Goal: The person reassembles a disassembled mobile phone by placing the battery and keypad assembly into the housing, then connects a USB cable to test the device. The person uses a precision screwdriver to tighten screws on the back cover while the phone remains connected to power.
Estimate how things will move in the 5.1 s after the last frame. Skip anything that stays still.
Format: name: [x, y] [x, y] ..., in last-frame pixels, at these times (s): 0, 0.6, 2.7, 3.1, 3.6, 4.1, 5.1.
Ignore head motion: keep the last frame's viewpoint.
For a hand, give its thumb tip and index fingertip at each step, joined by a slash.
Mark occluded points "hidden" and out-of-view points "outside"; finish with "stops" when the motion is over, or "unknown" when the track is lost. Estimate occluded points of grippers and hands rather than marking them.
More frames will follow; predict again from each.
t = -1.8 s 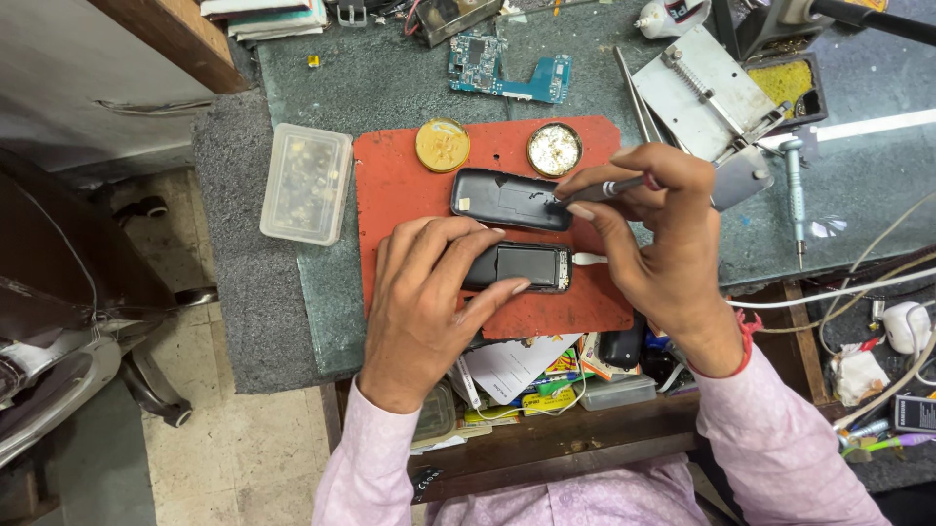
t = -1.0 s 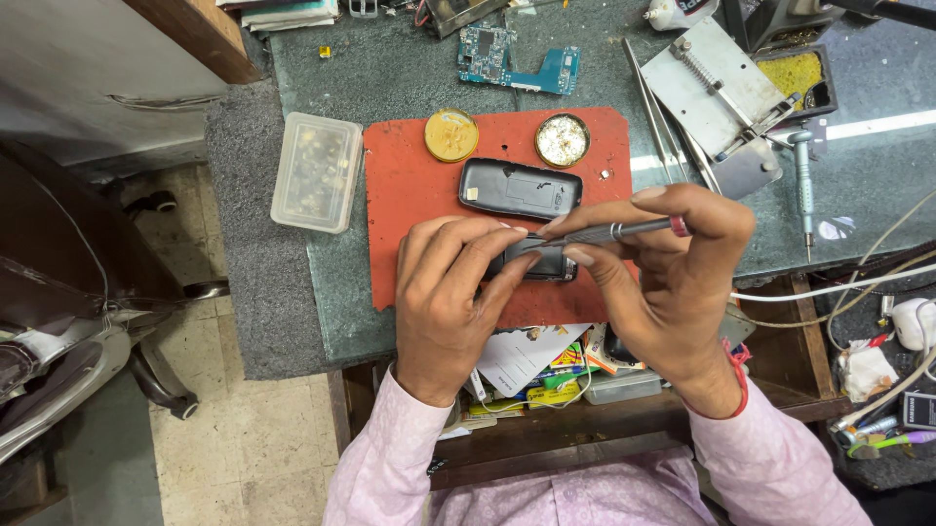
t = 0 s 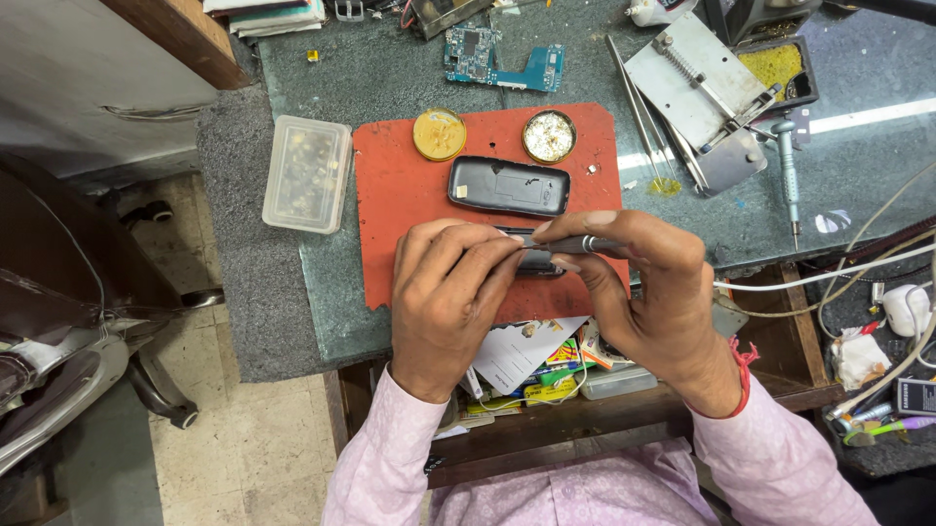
gray precision screwdriver with red cap: [579, 244] [623, 262] hidden [596, 224] [587, 261] [585, 264] [598, 257]
black mobile phone body: [521, 254] [510, 251] [515, 229] [511, 239] [509, 248] stops
left hand: [515, 258]/[512, 243] [512, 282]/[485, 222] [514, 266]/[493, 214] [513, 269]/[489, 211] [515, 279]/[491, 220] stops
right hand: [573, 252]/[579, 214] [612, 269]/[658, 227] [520, 219]/[500, 189] [560, 228]/[547, 198] [594, 264]/[580, 250] [599, 273]/[598, 258] [602, 257]/[595, 238]

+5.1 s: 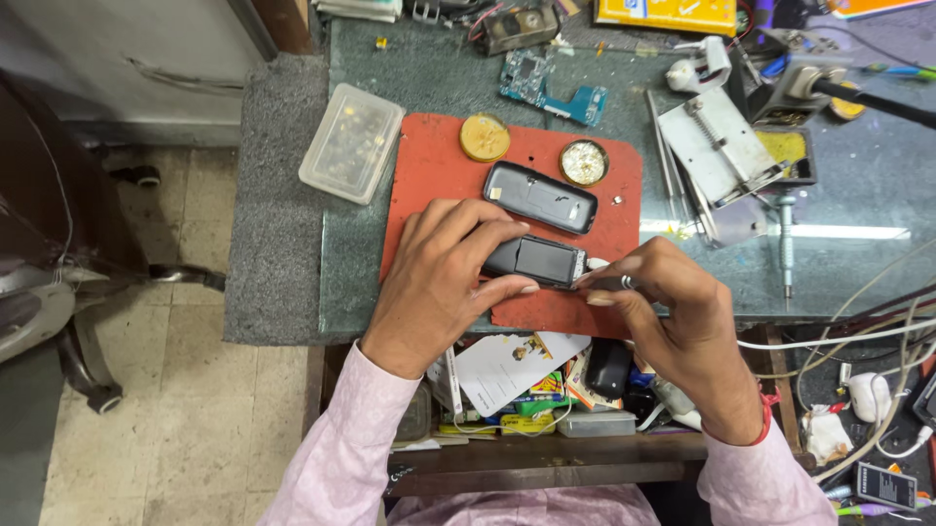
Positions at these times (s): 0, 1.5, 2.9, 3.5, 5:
gray precision screwdriver with red cap: [614, 283] [603, 233] [566, 258] [553, 264] [549, 269]
left hand: [532, 293]/[520, 229] [518, 259]/[510, 226] [529, 301]/[519, 227] [524, 293]/[522, 228] [526, 285]/[524, 230]
right hand: [615, 286]/[618, 262] [583, 245]/[644, 210] [555, 270]/[587, 217] [548, 277]/[561, 236] [562, 282]/[533, 255]

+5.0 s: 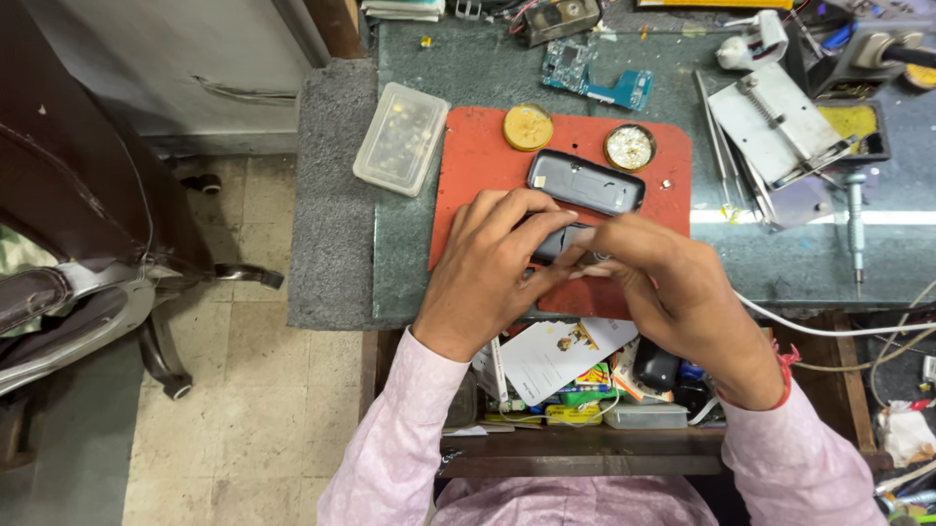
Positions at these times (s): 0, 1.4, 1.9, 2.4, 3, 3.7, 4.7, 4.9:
gray precision screwdriver with red cap: [598, 254] hidden hidden [598, 243] [672, 170] [645, 215] [639, 217] [659, 208]
left hand: [574, 272]/[572, 217] [572, 276]/[570, 217] [569, 274]/[570, 215] [574, 273]/[571, 214] [587, 280]/[566, 217] [562, 240]/[554, 206] [574, 258]/[563, 212] [581, 278]/[563, 210]
right hand: [612, 267]/[582, 240] [618, 274]/[574, 259] [603, 275]/[572, 247] [596, 254]/[599, 212] [657, 178]/[708, 145] [625, 227]/[688, 196] [627, 230]/[684, 175] [639, 220]/[708, 161]

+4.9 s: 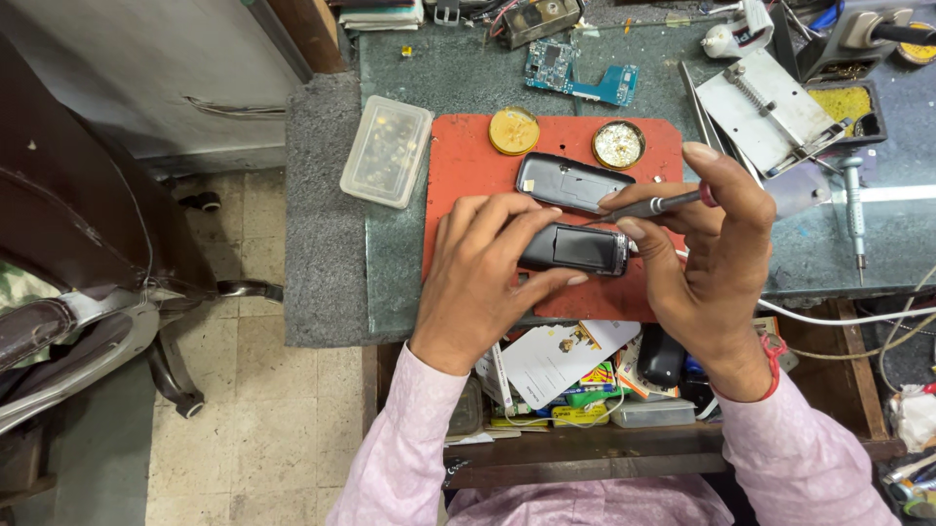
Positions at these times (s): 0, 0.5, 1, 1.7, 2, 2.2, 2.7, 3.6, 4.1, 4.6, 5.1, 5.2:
gray precision screwdriver with red cap: [648, 207] [624, 204] [616, 203] [599, 202] [591, 202] [586, 202] [586, 208] [590, 204] [587, 205] [588, 205] [594, 198] [623, 178]
right hand: [630, 220]/[694, 158] [614, 220]/[665, 150] [599, 215]/[635, 146] [592, 197]/[584, 158] [594, 194]/[582, 159] [599, 223]/[572, 172] [588, 221]/[571, 185] [589, 223]/[576, 183] [596, 224]/[579, 183] [597, 219]/[575, 182] [595, 213]/[594, 161] [623, 193]/[641, 130]

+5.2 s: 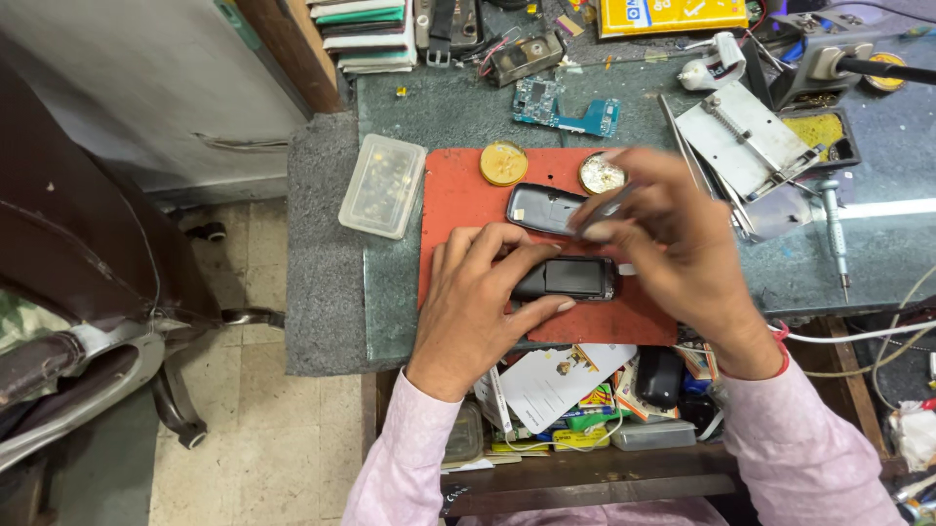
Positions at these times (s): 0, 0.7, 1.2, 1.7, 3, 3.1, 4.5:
gray precision screwdriver with red cap: [607, 207] [629, 187] [612, 218] [601, 225] [575, 230] [561, 243] hidden
black mobile phone body: [562, 278] [558, 276] [558, 276] [558, 276] [554, 276] [555, 277] [528, 276]
left hand: [570, 309]/[551, 248] [545, 268]/[522, 229] [529, 260]/[516, 230] [521, 255]/[515, 242] [549, 311]/[522, 235] [541, 316]/[519, 236] [533, 307]/[516, 250]
right hand: [608, 221]/[621, 164] [621, 195]/[658, 162] [601, 224]/[647, 192] [591, 234]/[636, 198] [562, 240]/[588, 181] [554, 253]/[572, 190] [529, 280]/[502, 253]

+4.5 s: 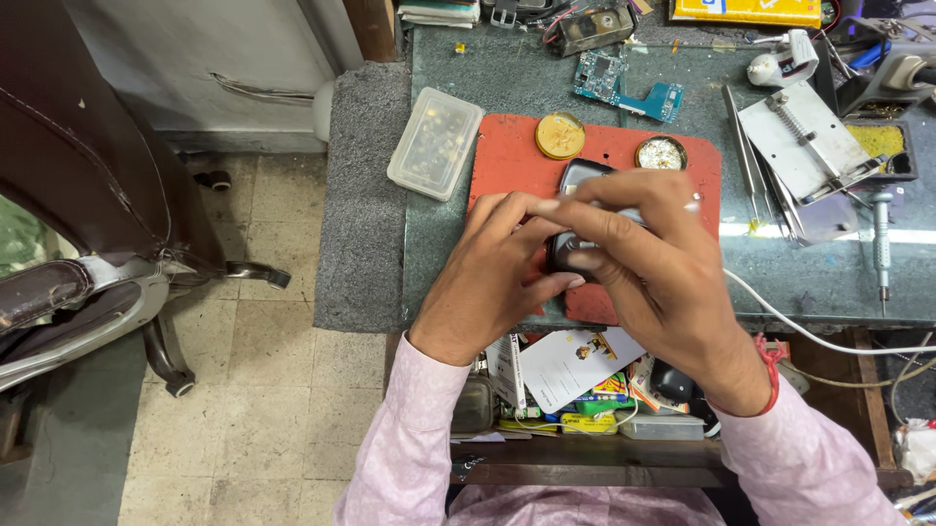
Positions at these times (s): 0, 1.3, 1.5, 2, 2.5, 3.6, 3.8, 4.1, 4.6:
black mobile phone body: [575, 254] hidden hidden hidden hidden [619, 263] stops
left hand: [575, 286]/[568, 226] [562, 282]/[565, 225] [549, 283]/[566, 224] [566, 278]/[564, 227] [563, 278]/[563, 230] [588, 296]/[582, 233] [591, 297]/[577, 231] [596, 287]/[576, 220] [589, 263]/[569, 214]
right hand: [587, 255]/[569, 223] [574, 282]/[543, 256] [578, 288]/[536, 266] [571, 273]/[537, 247] [564, 282]/[534, 255] [711, 180]/[783, 130] [700, 182]/[766, 135] [701, 184]/[768, 138] [695, 188]/[765, 138]

